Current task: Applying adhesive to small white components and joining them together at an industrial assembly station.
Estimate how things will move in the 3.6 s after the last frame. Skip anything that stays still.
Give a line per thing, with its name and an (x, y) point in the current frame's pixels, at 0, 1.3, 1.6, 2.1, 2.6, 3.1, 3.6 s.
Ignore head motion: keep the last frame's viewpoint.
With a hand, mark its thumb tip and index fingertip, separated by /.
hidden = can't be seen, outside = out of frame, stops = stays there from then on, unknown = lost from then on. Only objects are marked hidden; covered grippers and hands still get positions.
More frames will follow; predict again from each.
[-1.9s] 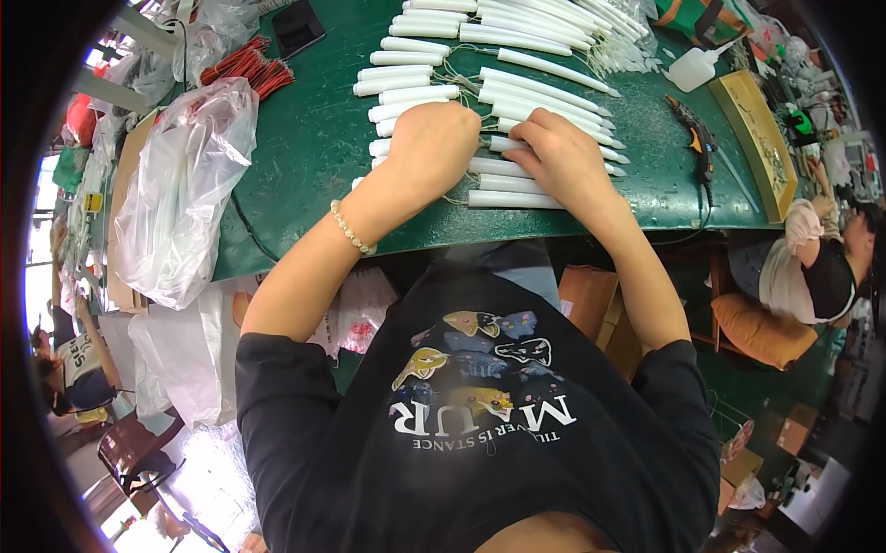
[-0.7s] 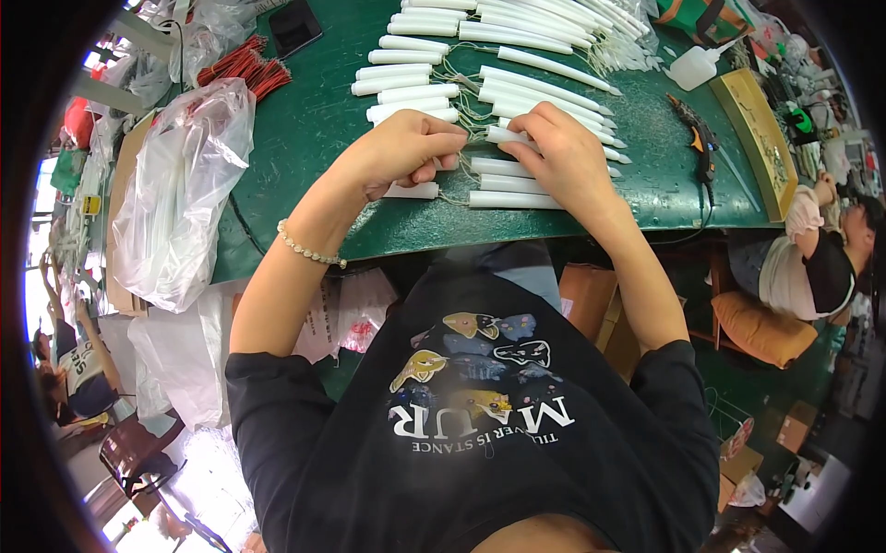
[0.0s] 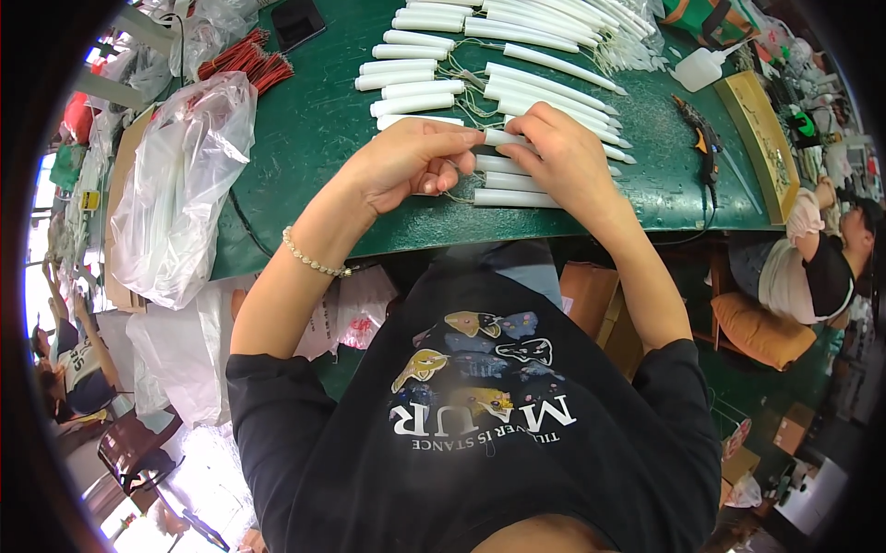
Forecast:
long white tapered candle: (548, 151) (526, 154) stops
long white tapered candle: (566, 138) (562, 142) (553, 138) (535, 141) stops
long white tapered candle: (562, 122) (562, 122) (562, 122) (560, 122) (555, 127) (552, 125) (541, 127)
left hand: (472, 129)/(483, 139) (468, 125)/(460, 120) (478, 120)/(474, 131) (472, 111)/(469, 103) (474, 105)/(473, 104) (464, 98)/(472, 83) (463, 98)/(465, 77)
right hand: (509, 146)/(516, 131) (520, 136)/(526, 124) (506, 133)/(512, 120) (525, 116)/(531, 104) (517, 121)/(523, 110) (509, 120)/(516, 111) (497, 118)/(505, 107)

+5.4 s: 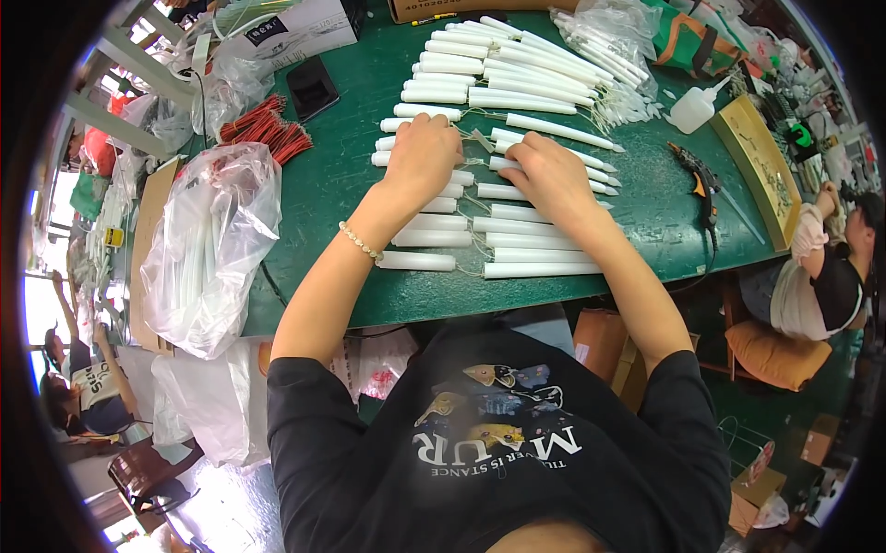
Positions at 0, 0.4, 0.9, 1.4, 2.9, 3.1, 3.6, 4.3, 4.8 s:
long white tapered candle: (551, 174) (547, 173) (546, 173) (544, 171) (537, 182) (538, 180) (540, 181) (530, 182) (530, 182)
short white tube: (408, 159) (408, 159) (408, 159) (408, 159) (408, 159) (408, 159) (408, 159) (408, 159) (414, 142)
left hand: (453, 157)/(450, 154) (463, 158)/(455, 159) (463, 167)/(457, 162) (472, 160)/(465, 151) (471, 179)/(473, 161) (469, 175)/(468, 159) (468, 173)/(463, 164) (460, 137)/(461, 124) (468, 147)/(465, 143)

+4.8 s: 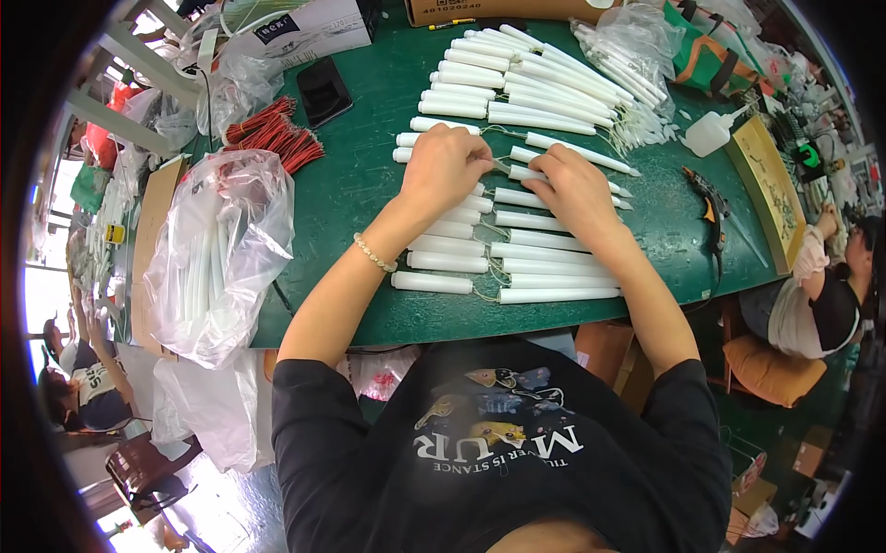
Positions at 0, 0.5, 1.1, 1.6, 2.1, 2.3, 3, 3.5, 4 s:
long white tapered candle: (568, 185) (557, 189) (540, 189) stops
short white tube: (431, 156) (444, 173) hidden hidden hidden hidden hidden hidden hidden
short white tube: (432, 140) (432, 140) (433, 142) (435, 144) (438, 142) (440, 139) (445, 140) (446, 144) (449, 146)
left hand: (486, 164)/(483, 160) (486, 166)/(483, 170) (482, 154)/(472, 146) (488, 155)/(480, 153) (482, 156)/(479, 153) (483, 156)/(482, 154) (481, 159)/(479, 129) (484, 156)/(477, 156) (492, 157)/(486, 174)
right hand: (531, 182)/(538, 169) (517, 185)/(523, 171) (529, 163)/(535, 152) (520, 166)/(525, 154) (518, 169)/(523, 157) (520, 167)/(525, 154) (512, 162)/(518, 151) (508, 164)/(513, 151) (509, 170)/(512, 157)

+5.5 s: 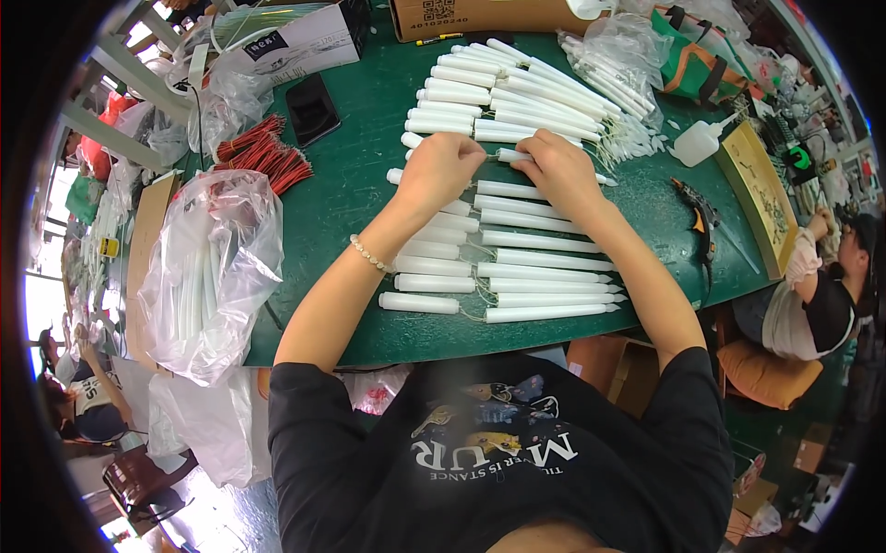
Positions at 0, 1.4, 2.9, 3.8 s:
long white tapered candle: (548, 312) (561, 270) (563, 288) (571, 285)
long white tapered candle: (554, 299) (565, 255) (568, 271) (571, 268)
long white tapered candle: (550, 286) (557, 244) (560, 259) (565, 255)
long white tapered candle: (540, 274) (547, 233) (551, 248) (567, 245)
long white tapered candle: (554, 260) (562, 222) (565, 236) (565, 231)
long white tapered candle: (540, 242) (547, 212) stops
long white tapered candle: (537, 223) (542, 199) stops
long white tapered candle: (530, 209) (537, 187) stops
long white tapered candle: (529, 194) (539, 178) stops
short white tube: (419, 303) (440, 284) (446, 298) (448, 299)
short white tube: (435, 283) (446, 265) (449, 281) (452, 282)
short white tube: (432, 267) (443, 250) (445, 268) (448, 267)
short white tube: (425, 249) (440, 234) (440, 251) (452, 250)
left hand: (481, 156)/(477, 150) (448, 300)/(420, 233) (465, 308)/(461, 248) (453, 285)/(426, 238)

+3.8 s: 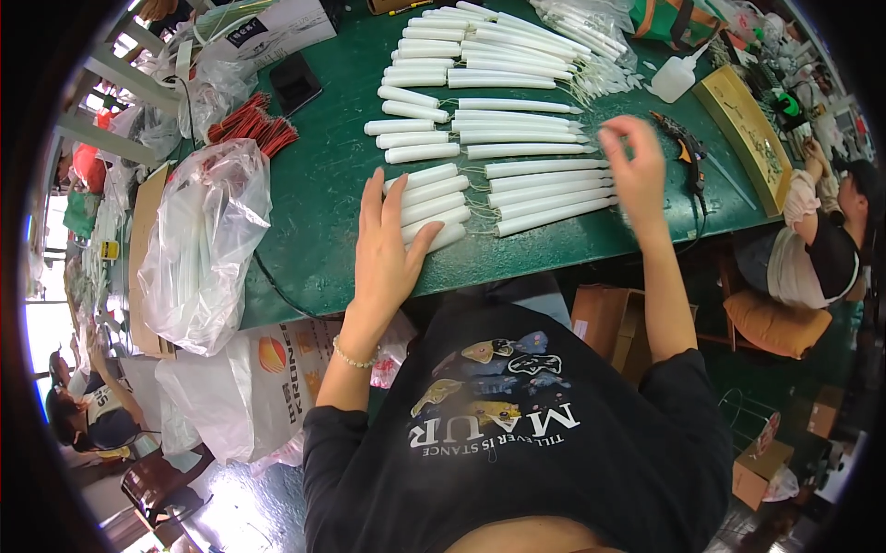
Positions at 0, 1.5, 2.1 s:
translucent glue bottle: (673, 79) (642, 210) (629, 212)
left hand: (436, 226)/(405, 182) (508, 260)/(495, 230) (518, 258)/(501, 224)
right hand: (605, 134)/(611, 122) (645, 203)/(639, 179) (630, 202)/(627, 186)

